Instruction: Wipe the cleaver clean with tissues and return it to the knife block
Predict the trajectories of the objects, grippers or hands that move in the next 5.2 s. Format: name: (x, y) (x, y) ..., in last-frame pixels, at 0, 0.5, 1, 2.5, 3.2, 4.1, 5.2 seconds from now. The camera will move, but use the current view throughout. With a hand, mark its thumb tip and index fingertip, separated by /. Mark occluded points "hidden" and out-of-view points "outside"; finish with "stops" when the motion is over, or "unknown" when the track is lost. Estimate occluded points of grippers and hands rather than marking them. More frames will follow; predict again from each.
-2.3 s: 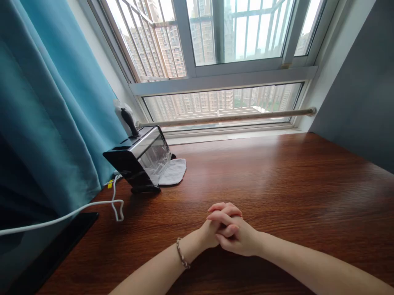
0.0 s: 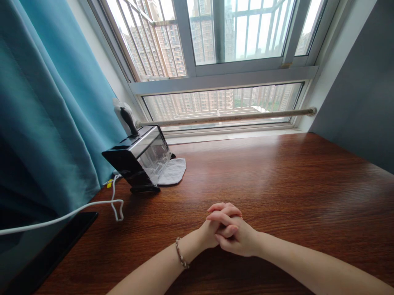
grey and black cloth: (172, 171) (172, 171) (172, 171) (220, 204) (231, 202) (236, 204) (231, 204)
left hand: (236, 228)/(241, 218) (234, 228)/(240, 217) (234, 228)/(234, 200) (220, 199)/(224, 196) (223, 202)/(229, 195) (222, 196)/(224, 191) (220, 195)/(220, 188)
right hand: (220, 238)/(207, 219) (220, 238)/(207, 220) (221, 236)/(214, 210) (221, 218)/(223, 220) (230, 216)/(222, 201) (221, 212)/(224, 193) (218, 210)/(220, 193)

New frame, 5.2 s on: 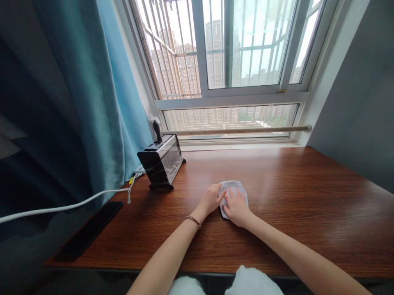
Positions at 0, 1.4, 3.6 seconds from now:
black knife block: (161, 161) (161, 161) (201, 158)
grey and black cloth: (234, 198) (233, 196) (251, 188)
left hand: (225, 191)/(225, 187) (226, 194)/(225, 185) (207, 173)/(188, 164)
right hand: (223, 205)/(225, 192) (223, 205)/(223, 191) (239, 195)/(242, 183)

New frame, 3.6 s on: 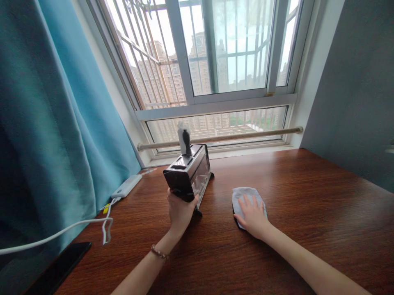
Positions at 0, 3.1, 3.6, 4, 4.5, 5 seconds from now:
black knife block: (188, 176) (235, 162) stops
grey and black cloth: (249, 206) (253, 190) (254, 190) (246, 200) (253, 207) (274, 210)
cleaver with tissue-wrapped handle: (182, 141) (225, 129) (205, 80) (198, 163) (210, 196) hidden
left hand: (197, 194)/(173, 186) (228, 132)/(227, 126) (208, 72)/(203, 58) (179, 167)/(169, 157) (194, 210)/(186, 190) unknown
right hand: (237, 216)/(239, 200) (260, 187)/(252, 182) (260, 186)/(253, 183) (258, 186)/(244, 183) (253, 187)/(241, 186) (269, 194)/(261, 192)

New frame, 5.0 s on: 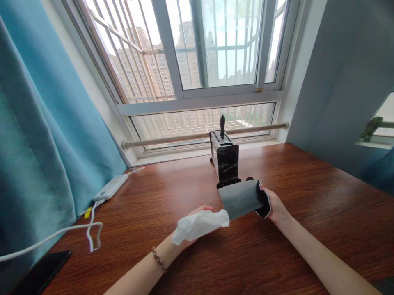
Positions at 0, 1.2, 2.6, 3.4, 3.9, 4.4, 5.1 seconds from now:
grey and black cloth: (262, 202) (259, 201) (244, 203) (247, 203) (249, 198) (257, 202) (262, 199)
right hand: (258, 187)/(251, 185) (256, 190)/(254, 192) (241, 213)/(236, 200) (243, 207)/(238, 195) (251, 197)/(251, 188) (258, 191)/(259, 201) (263, 187)/(260, 195)

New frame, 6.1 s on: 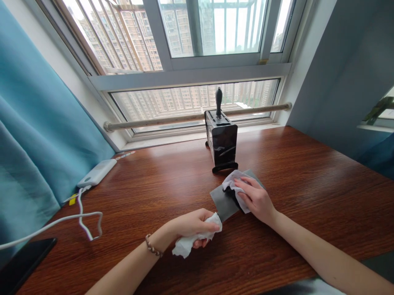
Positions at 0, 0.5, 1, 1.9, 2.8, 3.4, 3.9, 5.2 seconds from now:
grey and black cloth: (237, 189) (224, 206) (223, 205) (244, 183) (265, 176) (265, 174) (258, 172) (229, 205)
cleaver with tissue-wrapped handle: (222, 209) (229, 208) (230, 207) (223, 210) (229, 219) (223, 207) (222, 196) (223, 195)
left hand: (219, 229)/(215, 232) (220, 232)/(217, 234) (220, 232)/(219, 231) (220, 232)/(215, 235) (215, 211)/(226, 248) (214, 229)/(216, 220) (205, 213)/(206, 207) (208, 214)/(207, 208)
right hand: (241, 195)/(234, 184) (226, 225)/(213, 209) (225, 219)/(215, 211) (246, 183)/(244, 171) (274, 171)/(265, 172) (275, 170)/(266, 167) (256, 173)/(257, 169) (235, 215)/(226, 205)

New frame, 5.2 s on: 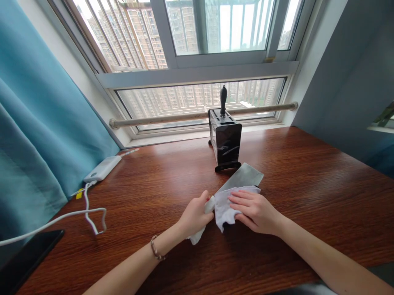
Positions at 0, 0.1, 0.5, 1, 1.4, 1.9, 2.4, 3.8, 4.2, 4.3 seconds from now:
grey and black cloth: (231, 204) (239, 193) (226, 210) (224, 206) (237, 199) (257, 186) (260, 173) hidden (271, 182) (272, 183)
cleaver with tissue-wrapped handle: (225, 194) (222, 197) (240, 205) (242, 205) (237, 218) (237, 215) (237, 212) (237, 209) (235, 206) (233, 204)
left hand: (211, 213)/(210, 206) (209, 214)/(210, 206) (216, 215)/(215, 208) (214, 213)/(217, 206) (220, 217)/(218, 209) (221, 218)/(214, 210) (220, 216)/(213, 209) (218, 215)/(212, 209) (219, 213)/(212, 209) (219, 211)/(211, 208)
right hand: (238, 215)/(229, 204) (240, 203)/(233, 194) (232, 225)/(222, 210) (229, 216)/(217, 204) (232, 202)/(233, 200) (253, 185)/(255, 187) (263, 176)/(266, 180) unknown

